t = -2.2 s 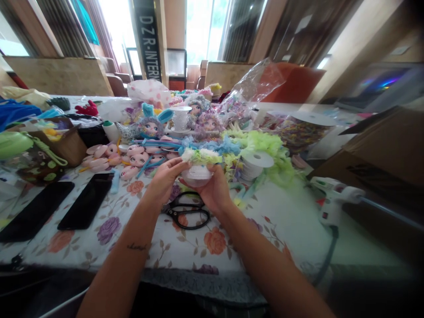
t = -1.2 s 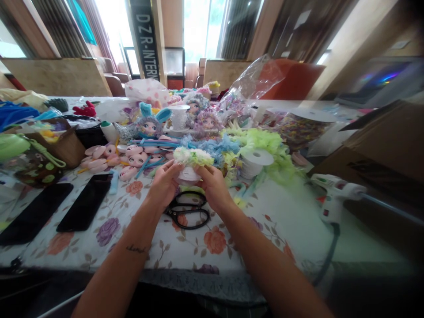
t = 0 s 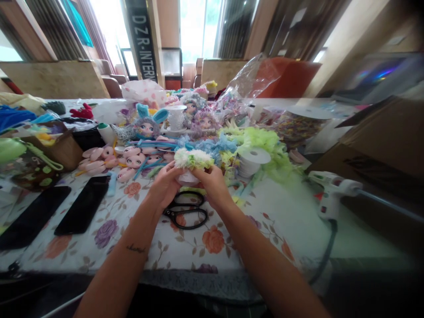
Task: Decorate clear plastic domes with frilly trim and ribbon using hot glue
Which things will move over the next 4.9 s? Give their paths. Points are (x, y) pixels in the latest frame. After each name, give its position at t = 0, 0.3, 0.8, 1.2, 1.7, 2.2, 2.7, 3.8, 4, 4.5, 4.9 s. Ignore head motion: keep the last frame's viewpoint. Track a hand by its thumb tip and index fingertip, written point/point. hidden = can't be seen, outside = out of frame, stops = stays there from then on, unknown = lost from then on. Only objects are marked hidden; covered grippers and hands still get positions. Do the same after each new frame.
clear dome with doll face and green frill: (191, 166) (187, 165) (184, 166) (181, 166) (153, 146) (155, 153) (159, 157) (178, 172) stops
left hand: (187, 168)/(189, 156) (180, 166)/(184, 153) (175, 166)/(181, 154) (171, 164)/(179, 155) (140, 145)/(155, 140) (144, 151)/(152, 146) (153, 157)/(158, 149) (175, 171)/(177, 165) (175, 171)/(177, 166) (178, 172)/(177, 167) (174, 173)/(176, 167)
right hand: (188, 166)/(190, 161) (187, 165)/(187, 161) (191, 164)/(191, 164) (194, 161)/(191, 166) (207, 155)/(209, 165) (198, 158)/(201, 169) (180, 178)/(184, 179) (182, 169)/(180, 170) (181, 170)/(181, 171) (178, 171)/(181, 166) (178, 171)/(181, 166)

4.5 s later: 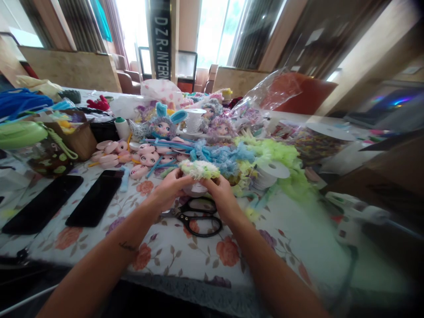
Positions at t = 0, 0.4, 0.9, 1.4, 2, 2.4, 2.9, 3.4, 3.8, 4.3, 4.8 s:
left hand: (199, 177)/(196, 171) (197, 177)/(196, 171) (194, 177)/(194, 173) (194, 178)/(193, 173) (200, 177)/(195, 171) (190, 166)/(185, 163) (191, 173)/(189, 175) (184, 168)/(183, 166) (169, 155)/(169, 155) (186, 163)/(191, 162) (194, 173)/(196, 169)
right hand: (199, 175)/(199, 171) (199, 176)/(200, 171) (198, 178)/(200, 171) (197, 179)/(199, 171) (200, 178)/(200, 171) (208, 172)/(202, 172) (196, 175)/(201, 177) (194, 177)/(200, 178) (202, 172)/(197, 179) (196, 177)/(196, 180) (195, 179)/(198, 171)

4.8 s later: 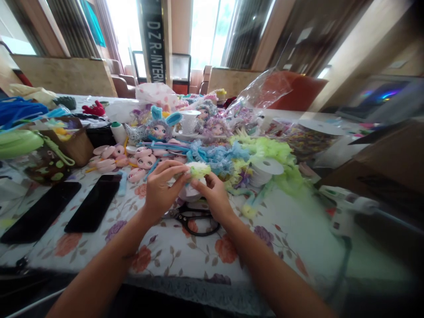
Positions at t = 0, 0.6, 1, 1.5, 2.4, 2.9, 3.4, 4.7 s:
clear dome with doll face and green frill: (195, 178) (199, 170) (209, 165) (198, 168) (209, 163) (209, 166) (206, 174) (204, 176)
left hand: (190, 174)/(192, 170) (165, 156)/(167, 158) (195, 175)/(190, 166) (197, 174)/(197, 164) (210, 202)/(217, 177) (214, 216)/(232, 199) (177, 185)/(169, 165) (169, 142)/(202, 150)
right hand: (191, 179)/(194, 172) (212, 168)/(210, 166) (225, 159)/(211, 160) (215, 162)/(201, 164) (198, 179)/(204, 164) unknown

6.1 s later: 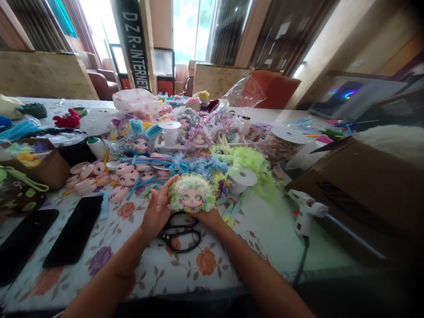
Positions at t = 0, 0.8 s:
clear dome with doll face and green frill: (191, 194) (196, 186)
left hand: (152, 184)/(177, 174) (175, 198)/(173, 179)

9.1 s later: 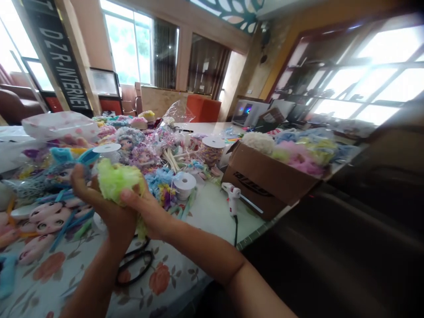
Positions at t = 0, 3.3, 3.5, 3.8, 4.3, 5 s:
clear dome with doll face and green frill: hidden (114, 209) (114, 209) (106, 209) (108, 218) (106, 215)
light blue frilly trim: (160, 182) (160, 182) (160, 182) (160, 182) (160, 182) (158, 168)
left hand: (131, 180)/(83, 165) (118, 225)/(107, 200) (117, 224)/(106, 202) (111, 222)/(93, 204) (106, 237)/(116, 216) (113, 228)/(96, 207)

